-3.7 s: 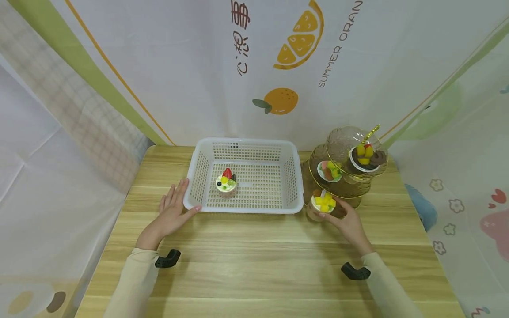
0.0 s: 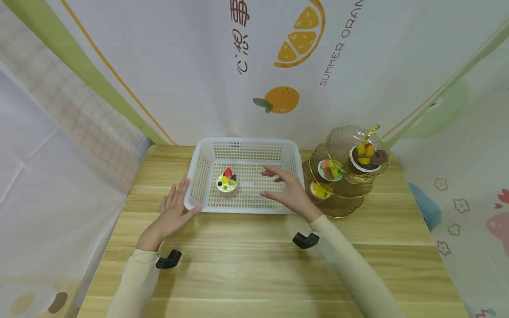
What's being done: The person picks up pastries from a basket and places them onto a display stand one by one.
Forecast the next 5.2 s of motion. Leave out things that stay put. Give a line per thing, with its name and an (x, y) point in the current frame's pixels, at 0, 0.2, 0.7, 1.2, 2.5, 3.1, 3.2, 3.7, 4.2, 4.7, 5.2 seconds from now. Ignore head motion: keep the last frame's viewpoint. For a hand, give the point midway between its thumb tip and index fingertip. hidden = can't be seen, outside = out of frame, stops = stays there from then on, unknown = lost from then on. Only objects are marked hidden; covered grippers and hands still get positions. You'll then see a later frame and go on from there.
strawberry and kiwi cupcake: (227, 183) (227, 183) (226, 182) (226, 183) (264, 175) (316, 203) (325, 206) (359, 211) (358, 208) (352, 201) (349, 195)
right hand: (258, 180) (238, 169) (226, 177) (225, 183) (263, 177) (318, 206) (326, 210) (360, 215) (360, 210) (351, 202) (347, 198)

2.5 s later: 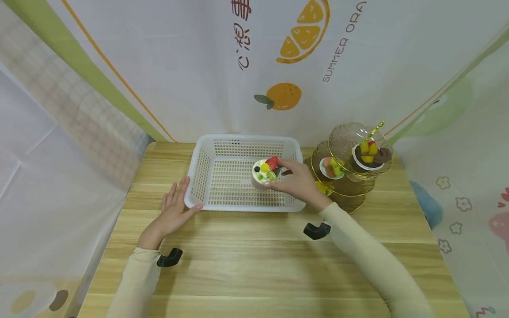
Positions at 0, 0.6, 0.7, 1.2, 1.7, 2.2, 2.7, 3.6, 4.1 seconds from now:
strawberry and kiwi cupcake: (265, 173) (318, 201) (327, 205) (361, 210) (360, 207) (354, 199) (350, 193) (352, 187) (351, 187)
right hand: (264, 175) (319, 205) (328, 209) (361, 214) (361, 208) (353, 200) (349, 196) stops

